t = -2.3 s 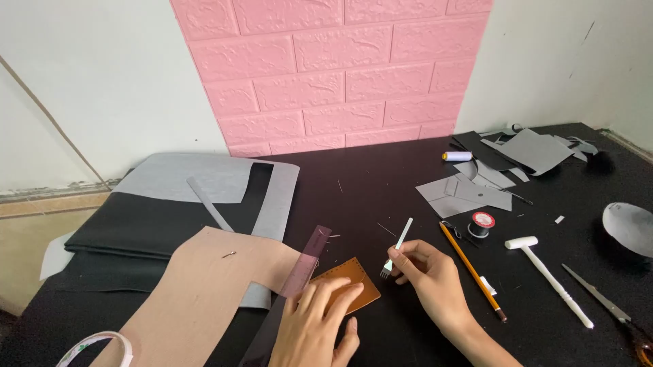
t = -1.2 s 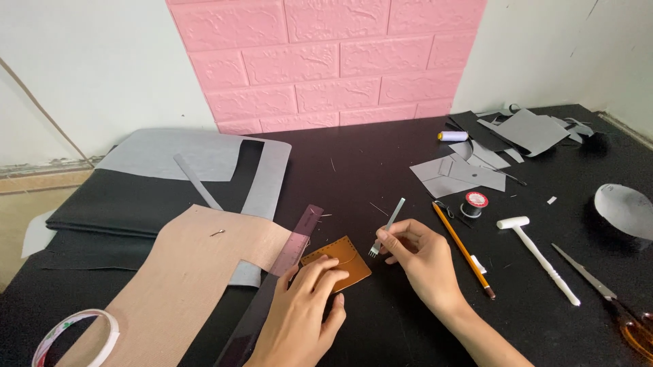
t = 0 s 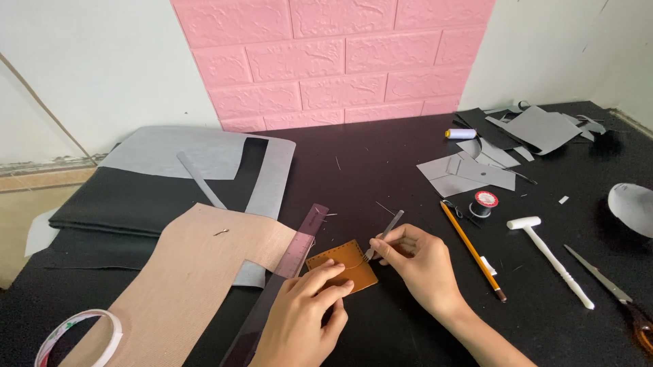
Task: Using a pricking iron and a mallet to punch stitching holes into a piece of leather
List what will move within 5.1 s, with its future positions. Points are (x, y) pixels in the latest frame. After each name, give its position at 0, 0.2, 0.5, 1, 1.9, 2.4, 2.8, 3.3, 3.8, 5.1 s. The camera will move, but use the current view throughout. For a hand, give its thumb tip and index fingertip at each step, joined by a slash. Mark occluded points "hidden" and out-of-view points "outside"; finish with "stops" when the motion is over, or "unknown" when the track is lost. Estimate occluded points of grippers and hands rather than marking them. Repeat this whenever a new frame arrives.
metal pricking iron: (384, 236) (391, 233) (392, 237) (393, 236) (383, 239) (382, 241) (381, 241) (373, 243) stops
brown leather piece: (343, 269) (342, 272) (341, 273) (340, 279) (348, 288) (348, 288) (347, 289) (349, 290) (356, 297) (356, 297)
left hand: (339, 301)/(351, 286) (332, 304)/(346, 291) (328, 304)/(342, 293) (333, 311)/(352, 281) (347, 290)/(353, 284) (333, 295)/(353, 283) (333, 298)/(353, 287) (332, 306)/(354, 288) (347, 253)/(355, 231) (369, 251)/(375, 243)
right hand: (373, 243)/(377, 251) (379, 240)/(386, 249) (381, 243)/(387, 253) (380, 242)/(387, 253) (374, 248)/(379, 255) (372, 250)/(380, 256) (369, 252)/(379, 256) (365, 257)/(374, 262) (363, 257)/(367, 260) (497, 186)/(487, 179)

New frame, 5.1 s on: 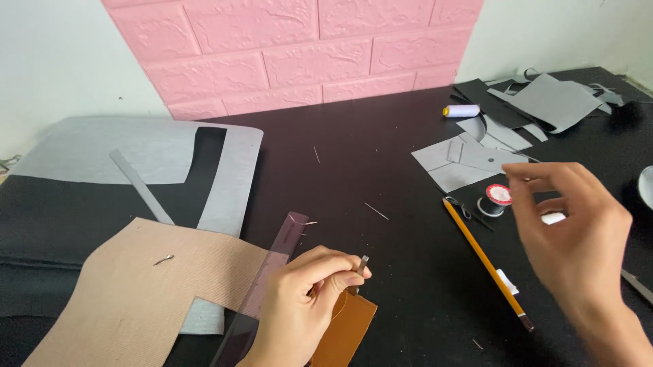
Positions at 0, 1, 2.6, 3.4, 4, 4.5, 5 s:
white mallet: (554, 218) (554, 218) (615, 187) outside (515, 178) (412, 272) (501, 199)
left hand: (356, 277)/(364, 266) (354, 276)/(361, 272) (357, 277)/(368, 276) (357, 277)/(370, 276) (361, 279)/(372, 281) (355, 271)/(368, 273) (357, 269)/(370, 272)
right hand: (521, 184)/(508, 174) (499, 196)/(487, 193) outside/(641, 226) (586, 268)/(554, 287) (571, 275)/(578, 292) (491, 301)/(501, 315) (553, 283)/(536, 303)

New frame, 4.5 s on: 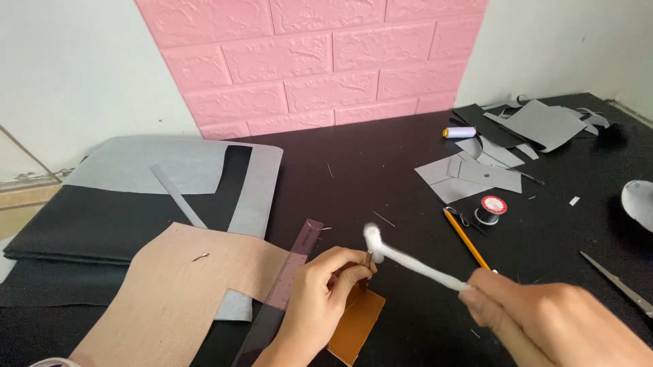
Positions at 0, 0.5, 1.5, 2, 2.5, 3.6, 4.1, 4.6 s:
white mallet: (413, 263) (478, 197) (420, 264) (431, 246) (449, 166) (410, 183) (446, 193) (470, 200)
right hand: (485, 296)/(495, 309) (529, 271)/(520, 292) (498, 322)/(492, 288) (510, 316)/(496, 299) (475, 208)/(455, 241) (479, 234)/(464, 267) (587, 274)/(592, 280) (546, 273)/(557, 293)

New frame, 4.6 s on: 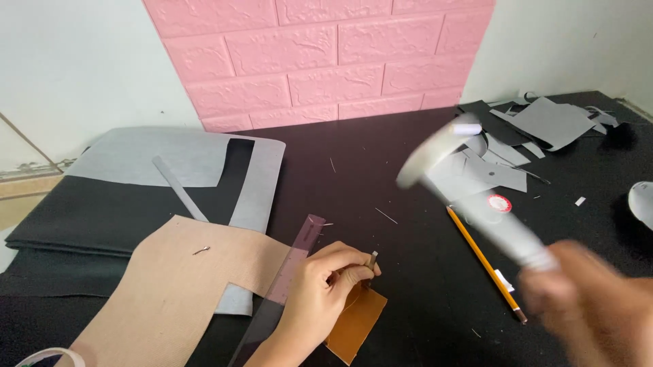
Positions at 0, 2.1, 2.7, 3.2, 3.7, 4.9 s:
metal pricking iron: (370, 267) (373, 269) (370, 265) (350, 254) (342, 236) (368, 266)
brown leather piece: (357, 322) (357, 322) (357, 322) (349, 313) (367, 284) (351, 286)
white mallet: (474, 199) (431, 252) (474, 165) (514, 140) (477, 159) (444, 174)
left hand: (369, 266)/(379, 268) (371, 264)/(380, 267) (370, 264)/(378, 269) (350, 248)/(359, 257) (332, 230)/(344, 220) (361, 269)/(378, 270)
right hand: (551, 274)/(561, 295) (515, 299)/(534, 303) (533, 242)/(543, 320) (520, 192)/(502, 256) (502, 218)/(490, 266) (484, 232)/(478, 274)

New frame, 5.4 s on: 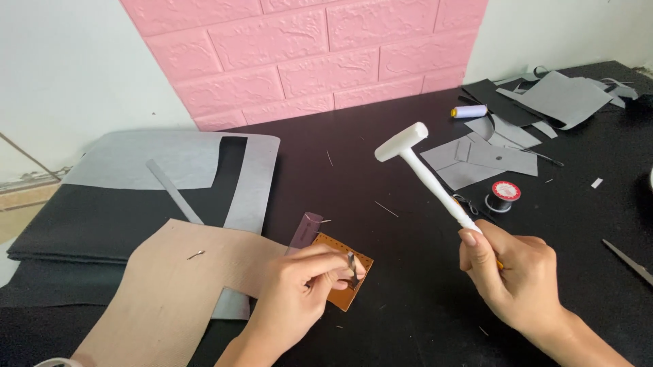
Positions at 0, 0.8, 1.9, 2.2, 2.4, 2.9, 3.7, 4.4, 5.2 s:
metal pricking iron: (352, 269) (375, 236) (365, 228) (366, 228) (367, 230) (367, 228) (363, 232) (378, 238) (369, 250)
brown leather piece: (343, 270) (366, 294) (368, 288) (368, 288) (368, 288) (368, 288) (368, 288) (361, 298) (353, 310)
white mallet: (426, 177) (424, 169) (460, 111) (425, 154) (402, 212) (418, 145) (369, 233) (348, 284) (326, 338)
left hand: (341, 273)/(360, 273) (374, 240)/(378, 233) (364, 235)/(370, 231) (365, 234)/(371, 229) (365, 234)/(371, 229) (367, 236)/(371, 228) (360, 234)/(362, 214) (375, 245)/(377, 246) (368, 259)/(364, 270)
right hand: (472, 234)/(474, 277) (471, 208)/(448, 231) (518, 207)/(526, 219) (498, 224)/(512, 218) (472, 248)/(480, 231) (482, 232)/(500, 232) (413, 271)/(390, 276) (395, 329)/(358, 290) (375, 337)/(399, 338)

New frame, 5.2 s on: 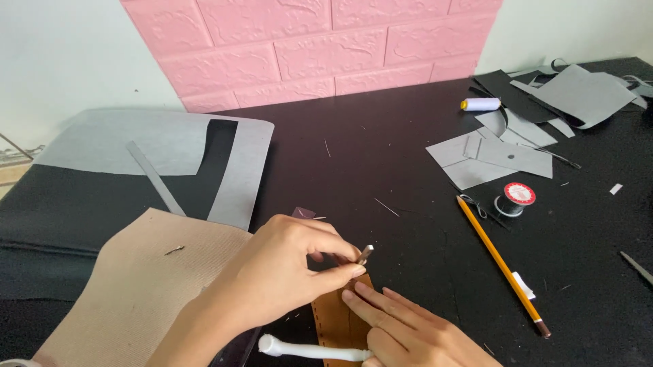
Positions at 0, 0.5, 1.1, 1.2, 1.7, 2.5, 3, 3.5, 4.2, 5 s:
metal pricking iron: (363, 258) (344, 256) (324, 228) (328, 236) (343, 250) (344, 252) (347, 250) (353, 253) (345, 253) (360, 250)
left hand: (362, 268)/(357, 280) (348, 257)/(331, 276) (325, 233)/(328, 237) (329, 240)/(332, 246) (346, 255)/(350, 255) (347, 254)/(350, 256) (352, 254)/(351, 261) (357, 261)/(359, 258) (350, 260)/(352, 258) (362, 255)/(348, 265)
right hand: (365, 353)/(392, 353) (362, 351)/(393, 359) (368, 347)/(398, 364) (373, 343)/(400, 362) (380, 343)/(387, 348) (363, 363)/(401, 366) (366, 364)/(399, 365) stops

